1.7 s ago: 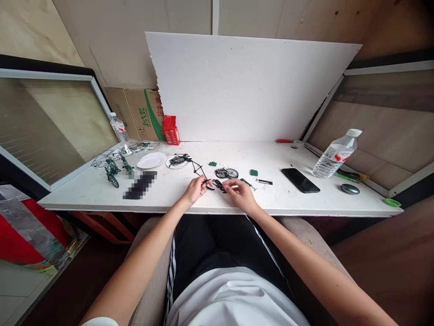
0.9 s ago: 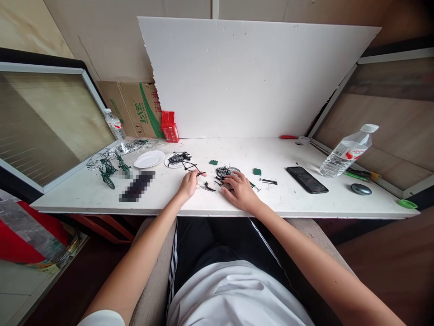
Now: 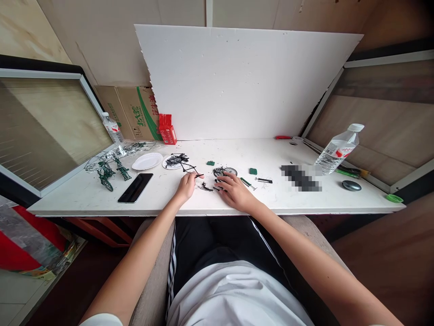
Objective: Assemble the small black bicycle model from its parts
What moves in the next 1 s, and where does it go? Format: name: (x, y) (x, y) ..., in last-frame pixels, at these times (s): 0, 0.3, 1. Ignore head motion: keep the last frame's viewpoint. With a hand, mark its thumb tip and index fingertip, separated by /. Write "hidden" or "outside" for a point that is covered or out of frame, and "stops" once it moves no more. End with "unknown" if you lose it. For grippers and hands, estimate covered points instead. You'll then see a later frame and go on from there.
right hand: (219, 194)/(213, 187) (212, 205)/(205, 196) (212, 201)/(208, 190)

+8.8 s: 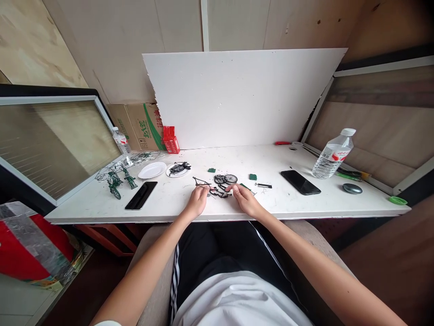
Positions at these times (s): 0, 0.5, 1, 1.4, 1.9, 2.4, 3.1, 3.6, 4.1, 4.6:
small black model bicycle frame: (201, 183) (205, 184) (210, 186) (211, 186) (215, 188) (218, 193) (221, 197) stops
left hand: (208, 186)/(213, 190) (213, 188)/(217, 196) (216, 190)/(218, 198) (216, 191)/(219, 198) (218, 193)/(219, 200) (219, 196)/(223, 200) (222, 200)/(226, 198) stops
right hand: (233, 186)/(226, 188) (227, 196)/(223, 184) (224, 200)/(225, 198) (225, 199)/(223, 195) (226, 200)/(225, 198) (225, 203)/(227, 202) (227, 206)/(229, 203) (227, 207)/(230, 205) stops

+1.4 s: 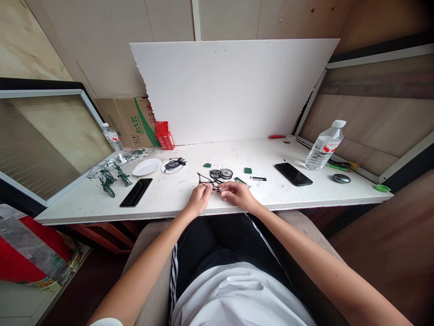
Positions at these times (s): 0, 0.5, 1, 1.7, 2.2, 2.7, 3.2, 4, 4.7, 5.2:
small black model bicycle frame: (206, 180) (210, 182) (213, 187) (216, 191) (218, 192) (217, 192) (217, 192) (211, 191) (211, 191) (210, 195)
left hand: (211, 185)/(215, 192) (213, 187)/(215, 194) (214, 190)/(219, 193) (218, 194)/(222, 192) (219, 195)/(221, 195) (217, 194)/(221, 195) (218, 195)/(221, 195) (215, 191)/(214, 198) (214, 192)/(214, 198) (213, 193)/(209, 199)
right hand: (221, 192)/(218, 189) (221, 194)/(221, 191) (221, 197)/(223, 195) (222, 199)/(224, 197) (223, 200)/(225, 198) (222, 200)/(224, 197) (221, 202)/(224, 199) (223, 190)/(222, 190) (222, 191)/(221, 191) (221, 196)/(218, 193)

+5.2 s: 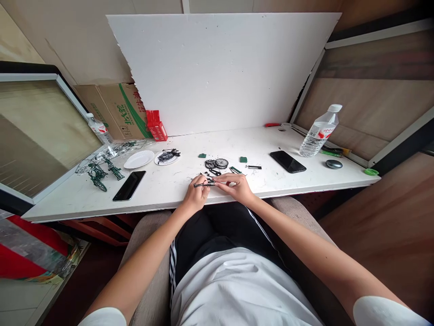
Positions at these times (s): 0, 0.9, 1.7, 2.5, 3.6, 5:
small black model bicycle frame: (205, 185) (207, 188) (192, 170) hidden (192, 165) (213, 177)
left hand: (208, 183)/(205, 189) (210, 187)/(207, 192) (197, 175)/(198, 184) unknown
right hand: (216, 185)/(213, 182) (215, 190)/(210, 187) (219, 184)/(215, 182) (220, 185)/(213, 174) (215, 188)/(212, 188) (226, 180)/(224, 168)

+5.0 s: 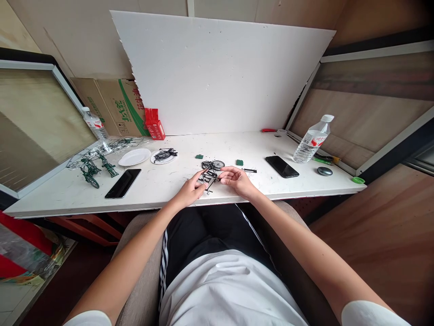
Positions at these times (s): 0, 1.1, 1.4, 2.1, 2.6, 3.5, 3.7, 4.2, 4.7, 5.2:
small black model bicycle frame: (210, 178) (208, 181) (207, 182) (207, 185) stops
right hand: (222, 182)/(221, 170) (217, 183)/(215, 176) (216, 184)/(210, 175) (215, 188)/(209, 180) (216, 189)/(209, 181) (217, 190)/(213, 185) stops

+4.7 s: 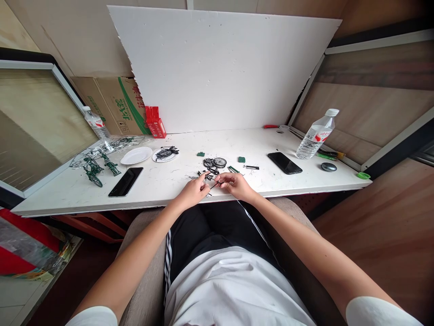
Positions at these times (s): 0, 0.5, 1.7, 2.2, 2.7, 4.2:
small black model bicycle frame: (211, 184) (211, 185) (191, 165) (189, 163) (192, 163) (183, 166)
left hand: (208, 187)/(210, 172) (208, 187)/(211, 173) (198, 170)/(192, 167) (197, 168)/(195, 168) (198, 169)/(197, 169) (194, 167)/(187, 169)
right hand: (223, 186)/(216, 182) (221, 186)/(216, 184) (223, 175)/(220, 170) (210, 191)/(205, 181) (209, 201)/(202, 182) (210, 198)/(204, 182)

